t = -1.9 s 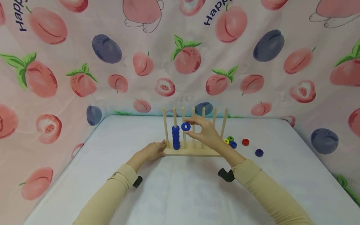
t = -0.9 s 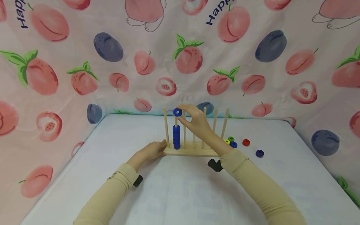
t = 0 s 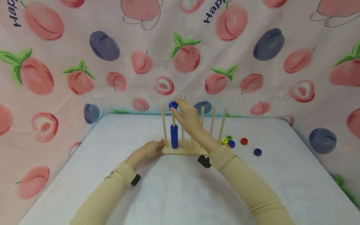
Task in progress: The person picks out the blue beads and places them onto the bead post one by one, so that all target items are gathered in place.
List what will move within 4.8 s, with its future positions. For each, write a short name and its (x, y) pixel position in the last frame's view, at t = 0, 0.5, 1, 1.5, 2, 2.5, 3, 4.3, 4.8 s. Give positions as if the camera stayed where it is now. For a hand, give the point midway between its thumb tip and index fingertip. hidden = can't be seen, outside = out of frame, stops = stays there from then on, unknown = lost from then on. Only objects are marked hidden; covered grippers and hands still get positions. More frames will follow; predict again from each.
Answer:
blue ring bead: (173, 106) (174, 107) (174, 123) stops
right hand: (174, 104) (174, 104) (173, 106) (174, 105) (173, 106) (174, 108) (180, 116) (215, 140) (224, 144)

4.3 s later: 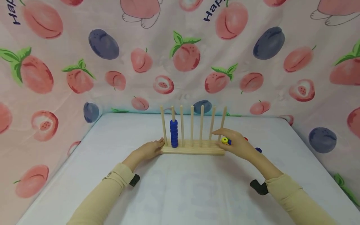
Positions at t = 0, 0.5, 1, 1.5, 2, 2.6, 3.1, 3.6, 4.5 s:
right hand: (215, 139) (224, 143) (233, 144) (234, 142) (235, 142) (234, 143) (232, 144) (233, 145) (234, 147)

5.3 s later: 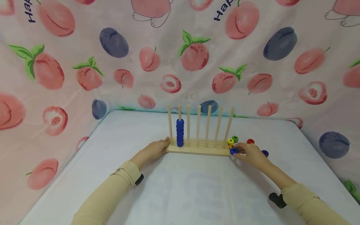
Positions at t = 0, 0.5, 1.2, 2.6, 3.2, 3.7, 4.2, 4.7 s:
blue ring bead: (235, 151) (228, 153) (214, 151) (192, 132) (188, 122) (184, 113) (182, 105) (181, 102)
right hand: (235, 152) (228, 154) (214, 153) (193, 133) (190, 123) (186, 115) (184, 106) (183, 102)

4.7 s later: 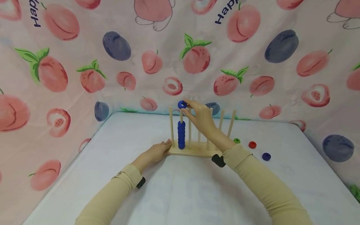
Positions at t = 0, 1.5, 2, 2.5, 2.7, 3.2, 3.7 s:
blue ring bead: (182, 104) (182, 105) (182, 119) stops
right hand: (184, 105) (182, 104) (182, 105) (183, 105) (182, 105) (183, 108) (188, 113)

